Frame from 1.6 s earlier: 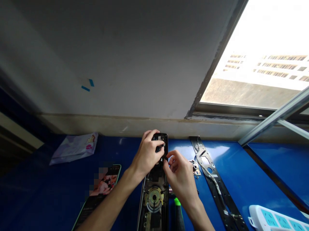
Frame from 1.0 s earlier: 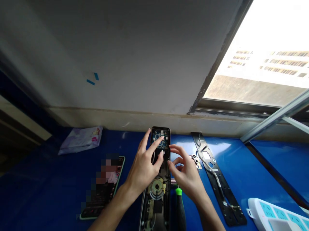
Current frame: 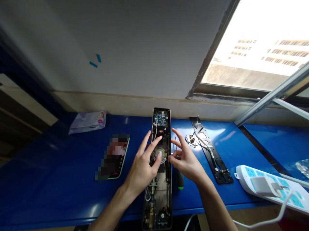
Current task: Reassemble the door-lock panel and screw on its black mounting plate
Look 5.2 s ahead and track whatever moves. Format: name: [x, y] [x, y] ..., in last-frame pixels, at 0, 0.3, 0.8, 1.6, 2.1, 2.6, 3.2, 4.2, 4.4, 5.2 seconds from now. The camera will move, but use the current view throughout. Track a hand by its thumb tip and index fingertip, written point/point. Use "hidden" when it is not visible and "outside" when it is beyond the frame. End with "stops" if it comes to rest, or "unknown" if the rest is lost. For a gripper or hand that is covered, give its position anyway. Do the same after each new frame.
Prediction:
left hand: [158, 152]/[161, 137] [159, 156]/[162, 140] [161, 164]/[162, 146] [161, 160]/[161, 144] [161, 143]/[165, 132] [163, 135]/[168, 128] [162, 129]/[166, 122] [185, 137]/[187, 138] [185, 131]/[188, 132] [157, 108]/[160, 106]
right hand: [168, 155]/[171, 130] [169, 161]/[172, 132] [172, 184]/[169, 144] [169, 188]/[171, 146] [176, 145]/[172, 132] [177, 135]/[176, 136] [176, 113]/[173, 113] [185, 131]/[185, 129] [186, 128]/[186, 125] [167, 116]/[164, 114]

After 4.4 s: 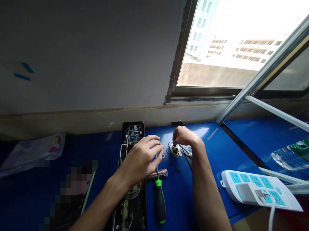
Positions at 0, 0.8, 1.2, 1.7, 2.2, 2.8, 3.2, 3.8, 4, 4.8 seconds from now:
gray ribbon cable: [127, 141] [130, 145] [132, 145] [132, 145] [132, 147] [135, 147] stops
left hand: [162, 150]/[166, 150] [127, 124]/[132, 121] [129, 128]/[134, 122] [128, 131]/[131, 120] [129, 135]/[134, 121] [132, 138]/[137, 122] stops
right hand: [167, 139]/[168, 135] [137, 135]/[133, 133] [139, 137]/[132, 135] [137, 134]/[135, 134] [138, 136]/[135, 135] [139, 136]/[133, 134] [139, 136]/[133, 135] [139, 136]/[133, 136] [139, 136]/[134, 136] [141, 138]/[135, 136]

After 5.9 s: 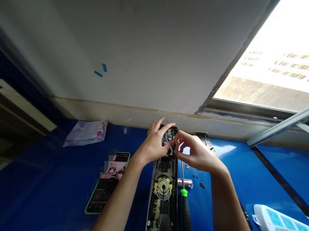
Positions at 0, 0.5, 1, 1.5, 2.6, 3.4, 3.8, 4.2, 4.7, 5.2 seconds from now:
left hand: [165, 143]/[174, 125] [160, 143]/[166, 131] [167, 158]/[161, 132] [168, 160]/[163, 136] [167, 160]/[161, 142] [167, 161]/[166, 157] [167, 160]/[166, 157] [166, 160]/[166, 157] [166, 161]/[162, 153] [170, 159]/[173, 149]
right hand: [176, 152]/[175, 147] [169, 154]/[173, 147] [171, 153]/[165, 144] [170, 152]/[162, 144] [172, 153]/[160, 145] [174, 159]/[168, 163] [172, 156]/[173, 168] [174, 156]/[170, 166] [175, 157]/[172, 167] [198, 155]/[195, 156]

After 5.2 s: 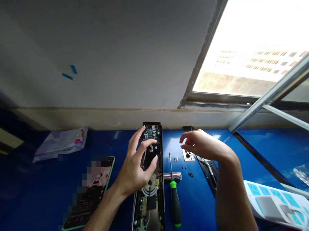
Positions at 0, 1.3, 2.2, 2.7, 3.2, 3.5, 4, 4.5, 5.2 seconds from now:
green and black screwdriver: [174, 191] [194, 145] [196, 145] [204, 143] [208, 143] [208, 146] [208, 147] [213, 141] [178, 130]
small silver screw: hidden [178, 161] [178, 161] hidden hidden hidden hidden hidden [156, 157]
left hand: [154, 155]/[156, 144] [173, 159]/[175, 159] [172, 160]/[175, 160] [178, 161]/[176, 162] [179, 156]/[179, 158] [176, 158]/[179, 161] [176, 171]/[179, 164] [182, 162]/[180, 158] [156, 159]/[158, 158]
right hand: [182, 147]/[180, 148] [190, 144]/[192, 137] [193, 142]/[195, 136] [201, 139]/[204, 132] [205, 140]/[208, 132] [205, 142]/[207, 135] [205, 144]/[207, 136] [208, 138]/[212, 129] [174, 123]/[177, 111]

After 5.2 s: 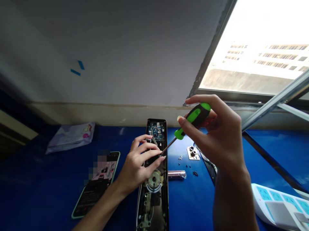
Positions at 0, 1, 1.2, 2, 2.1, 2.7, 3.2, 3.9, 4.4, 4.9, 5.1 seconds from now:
green and black screwdriver: [185, 126] [176, 133] [171, 135] [162, 142] [161, 141] [164, 136] [166, 124] [150, 124] [146, 127] stops
small silver screw: [161, 154] [155, 159] [155, 160] [155, 165] [155, 165] [155, 162] [148, 145] hidden hidden hidden hidden
left hand: [161, 156]/[162, 155] [158, 160]/[155, 161] [157, 161]/[155, 162] [157, 165]/[156, 168] [157, 165]/[156, 169] [157, 163]/[158, 164] [154, 156]/[153, 143] [144, 153]/[148, 141] [145, 151]/[149, 141] [148, 151]/[149, 141] [148, 151]/[147, 140]
right hand: [181, 119]/[184, 107] [170, 130]/[173, 113] [166, 134]/[168, 112] [164, 148]/[153, 110] [163, 147]/[153, 107] [162, 141]/[156, 107] [164, 128]/[169, 98] [150, 127]/[146, 103] [148, 131]/[139, 106] [153, 124]/[140, 103] [153, 124]/[144, 108]

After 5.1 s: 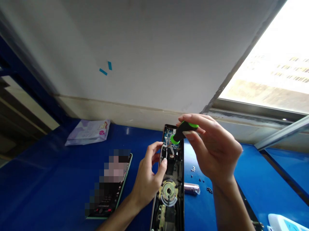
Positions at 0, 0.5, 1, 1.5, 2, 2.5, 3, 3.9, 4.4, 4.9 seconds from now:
right hand: [186, 134]/[185, 117] [178, 136]/[182, 119] [188, 132]/[182, 114] [191, 131]/[183, 111] [181, 135]/[183, 118] [182, 134]/[186, 118] [185, 135]/[181, 115] [180, 141]/[175, 117] [179, 145]/[172, 123] [180, 145]/[173, 125]

